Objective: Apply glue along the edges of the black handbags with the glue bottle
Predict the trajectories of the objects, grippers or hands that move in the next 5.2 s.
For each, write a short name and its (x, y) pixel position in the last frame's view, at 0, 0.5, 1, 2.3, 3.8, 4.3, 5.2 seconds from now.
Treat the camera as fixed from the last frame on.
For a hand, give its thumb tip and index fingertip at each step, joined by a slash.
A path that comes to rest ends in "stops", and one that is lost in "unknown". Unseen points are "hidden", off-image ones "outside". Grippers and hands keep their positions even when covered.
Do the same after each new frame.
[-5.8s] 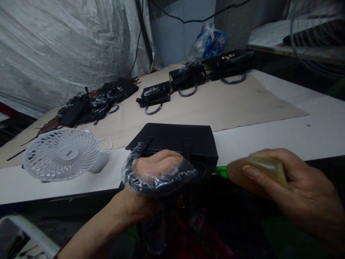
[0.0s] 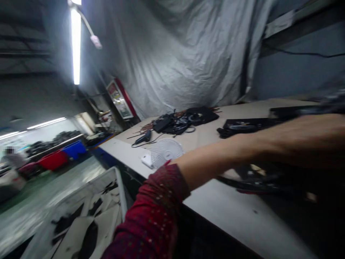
black handbag with plastic-wrapped handles: hidden hidden (282, 151) (332, 188) (280, 169) (252, 147) (302, 196)
amber glue bottle with green nozzle: hidden hidden hidden outside (326, 115) hidden hidden

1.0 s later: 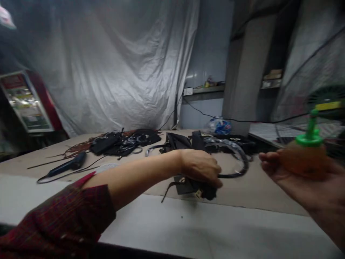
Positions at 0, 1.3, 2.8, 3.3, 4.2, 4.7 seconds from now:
black handbag with plastic-wrapped handles: (193, 167) (209, 186) (193, 179) (180, 165) (204, 196) (190, 186)
amber glue bottle with green nozzle: (306, 155) (236, 166) (203, 146) (247, 152) outside outside
left hand: (216, 182)/(215, 186) (187, 214)/(175, 211) (188, 172)/(183, 157) (161, 145)/(165, 142) (219, 172)/(209, 158) (193, 155)/(192, 156)
right hand: (320, 158)/(297, 147) (234, 151)/(219, 163) (207, 137)/(203, 140) (258, 140)/(246, 141) outside outside/(339, 209)

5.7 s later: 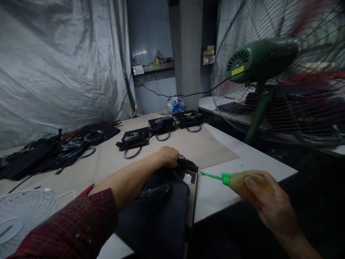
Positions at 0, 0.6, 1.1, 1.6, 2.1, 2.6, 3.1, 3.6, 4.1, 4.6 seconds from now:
amber glue bottle with green nozzle: (248, 184) (222, 173) (221, 173) (222, 172) (222, 174) (224, 173) (227, 172) (227, 172) (225, 178) (225, 176)
right hand: (244, 177)/(245, 174) (218, 170)/(222, 169) (216, 170)/(221, 168) (215, 170)/(220, 168) (217, 172)/(221, 171) (219, 170)/(223, 168) (220, 167)/(226, 169) (222, 166)/(228, 169) (220, 174)/(224, 175) (220, 171)/(226, 172)

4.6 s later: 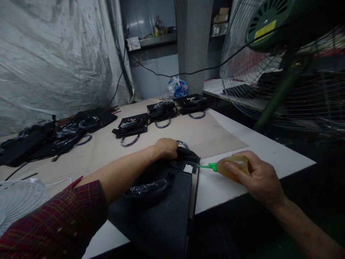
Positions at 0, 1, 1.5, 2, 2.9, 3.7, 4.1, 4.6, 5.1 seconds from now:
amber glue bottle with green nozzle: (232, 168) (234, 186) (233, 201) (234, 187) (240, 216) (243, 230) (242, 232) (247, 226) (246, 234)
right hand: (227, 163)/(233, 163) (230, 185)/(231, 180) (230, 194)/(230, 187) (230, 186)/(232, 178) (234, 216)/(235, 206) (236, 227)/(237, 213) (238, 228)/(239, 216) (241, 222)/(241, 210) (238, 223)/(239, 220)

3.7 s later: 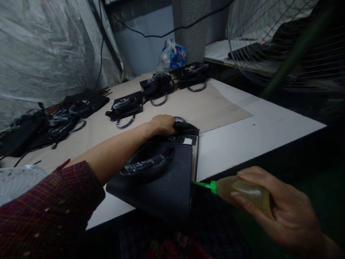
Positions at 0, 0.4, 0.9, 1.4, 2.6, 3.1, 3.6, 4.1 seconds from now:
black handbag with plastic-wrapped handles: (159, 171) (158, 172) (157, 171) (157, 170) (157, 170) (157, 169) (152, 154) (141, 164)
amber glue bottle with green nozzle: (241, 193) (240, 195) (246, 189) (244, 196) (249, 189) (248, 190) (262, 188) (277, 186)
left hand: (177, 135)/(172, 128) (177, 134)/(172, 128) (177, 134)/(172, 128) (177, 133)/(172, 128) (176, 132)/(172, 127) (175, 132)/(171, 128) (153, 114)/(151, 111) (143, 122)/(140, 113)
right hand: (234, 191)/(236, 179) (237, 191)/(238, 181) (239, 187)/(241, 175) (236, 187)/(238, 185) (244, 186)/(245, 179) (241, 184)/(242, 181) unknown

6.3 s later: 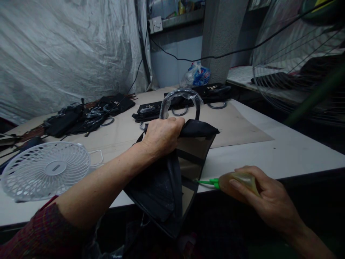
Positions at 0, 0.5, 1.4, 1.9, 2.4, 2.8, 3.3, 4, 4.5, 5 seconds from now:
black handbag with plastic-wrapped handles: (171, 174) (171, 174) (170, 175) (170, 176) (171, 177) (171, 179) (170, 180) (170, 180) (170, 181) (168, 184)
amber glue bottle with green nozzle: (237, 185) (237, 189) (239, 194) (238, 193) (237, 197) (242, 204) (246, 213) (244, 206) (247, 219) (249, 226)
left hand: (175, 133)/(178, 128) (174, 133)/(178, 127) (175, 134)/(179, 127) (176, 135)/(179, 128) (176, 136)/(180, 129) (175, 136)/(179, 129) (175, 139)/(179, 131) (175, 138)/(180, 130) (176, 139)/(180, 131) (176, 141)/(179, 132)
right hand: (231, 177)/(234, 176) (233, 184)/(236, 181) (235, 189)/(238, 187) (233, 187)/(235, 189) (232, 190)/(234, 189) (234, 193)/(235, 195) (234, 198)/(233, 200) (239, 201)/(242, 193) (237, 203)/(237, 201) (237, 211)/(237, 202)

